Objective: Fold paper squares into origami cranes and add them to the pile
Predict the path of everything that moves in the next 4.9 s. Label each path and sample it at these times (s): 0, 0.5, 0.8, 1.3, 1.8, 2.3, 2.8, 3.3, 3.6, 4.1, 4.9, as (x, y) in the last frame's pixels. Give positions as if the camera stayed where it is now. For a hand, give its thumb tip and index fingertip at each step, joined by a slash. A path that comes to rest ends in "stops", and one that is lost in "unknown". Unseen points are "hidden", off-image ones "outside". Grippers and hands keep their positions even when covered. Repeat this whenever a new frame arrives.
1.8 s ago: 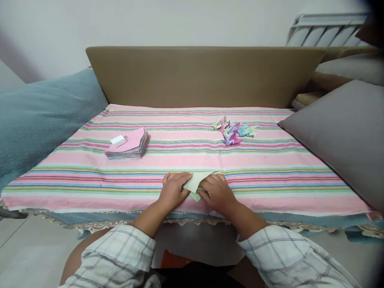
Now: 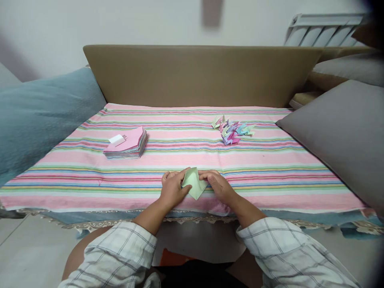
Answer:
left hand: (189, 186)/(191, 168) (189, 186)/(190, 169) (190, 186)/(192, 173) (189, 188)/(197, 178) (188, 189)/(199, 183) (185, 192)/(196, 187) (179, 191)/(186, 191) (192, 191)/(188, 180) (190, 188)/(190, 180) (183, 171)/(181, 163) (178, 178)/(184, 168)
right hand: (208, 175)/(198, 179) (206, 176)/(197, 181) (202, 179)/(196, 181) (210, 178)/(202, 174) (207, 180)/(201, 181) (204, 185)/(202, 181) (205, 185)/(203, 183) (203, 184)/(203, 182) (202, 184)/(199, 170) (202, 176)/(201, 169) (205, 171)/(206, 173)

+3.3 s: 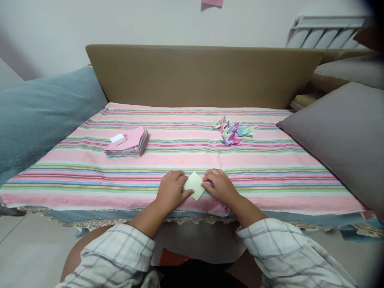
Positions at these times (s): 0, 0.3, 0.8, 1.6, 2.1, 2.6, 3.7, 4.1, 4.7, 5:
light green origami paper: (195, 185) (196, 185) (194, 178) (194, 176) (193, 177) (193, 179) (195, 178) stops
left hand: (192, 191)/(188, 180) (190, 188)/(190, 181) (184, 171)/(182, 163) (179, 178)/(185, 168) (181, 182)/(186, 174) (182, 180)/(188, 173) (190, 179)/(191, 177) (193, 183)/(196, 180) (201, 193)/(198, 180) (200, 196)/(198, 180)
right hand: (203, 184)/(203, 182) (202, 184)/(200, 170) (203, 176)/(201, 169) (205, 171)/(206, 174) (204, 175)/(202, 176) (204, 179)/(200, 177) stops

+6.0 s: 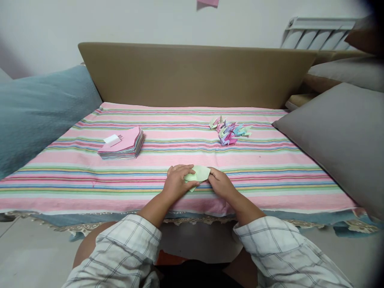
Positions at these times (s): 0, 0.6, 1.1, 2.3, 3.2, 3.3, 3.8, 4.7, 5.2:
left hand: (198, 183)/(196, 174) (198, 180)/(195, 175) (194, 177)/(193, 177) (190, 181)/(185, 183) (199, 186)/(204, 186) (200, 188)/(207, 186) (198, 187)/(204, 184) stops
right hand: (208, 174)/(200, 173) (201, 183)/(199, 173) (203, 180)/(201, 179) (200, 180)/(200, 180) (206, 178)/(207, 181) (206, 178)/(207, 181) (207, 176)/(207, 178) (207, 179)/(207, 180) (210, 178)/(212, 179)

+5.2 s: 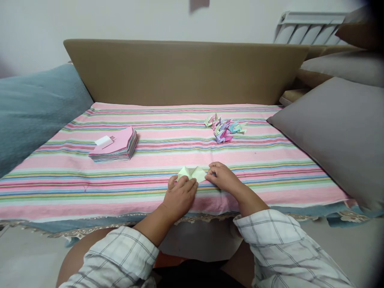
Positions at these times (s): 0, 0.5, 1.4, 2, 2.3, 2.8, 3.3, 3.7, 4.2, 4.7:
light green origami paper: (193, 173) (194, 174) (191, 173) (187, 178) (186, 178) (187, 178) (186, 178) (186, 178) (188, 175) (190, 175)
left hand: (193, 190)/(200, 185) (193, 189)/(199, 186) (195, 190)/(197, 188) (181, 182)/(181, 181) (180, 184)/(178, 183) (181, 181)/(175, 184) (176, 181)/(173, 181) (174, 186)/(179, 185) (188, 198)/(196, 187) (190, 201)/(197, 186)
right hand: (206, 177)/(208, 178) (215, 172)/(210, 172) (201, 179)/(196, 179) (194, 185)/(190, 184) (193, 186)/(190, 186) (193, 187)/(191, 188) (193, 186)/(191, 187) (193, 186)/(191, 187) (198, 186)/(195, 186) (204, 183)/(202, 170)

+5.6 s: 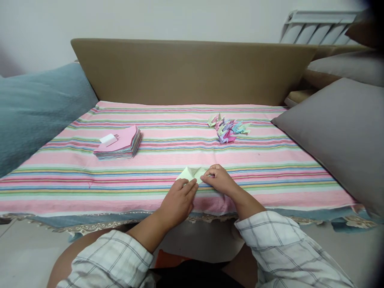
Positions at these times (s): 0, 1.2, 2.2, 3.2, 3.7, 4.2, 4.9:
right hand: (201, 177)/(202, 178) (198, 179)/(200, 180) (206, 180)/(207, 180) (203, 179)/(205, 180) (208, 178)/(211, 179) (207, 174)/(213, 183) (202, 180)/(206, 178)

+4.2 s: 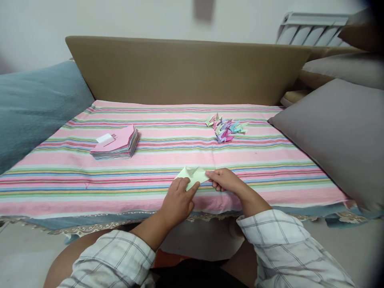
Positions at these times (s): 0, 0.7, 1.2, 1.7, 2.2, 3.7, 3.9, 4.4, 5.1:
right hand: (205, 173)/(211, 182) (201, 179)/(204, 178) (202, 180)/(203, 174) (202, 180)/(202, 172) (205, 179)/(206, 172) (206, 181)/(204, 172) (207, 180)/(204, 172) (201, 182)/(202, 170) (209, 181)/(205, 172)

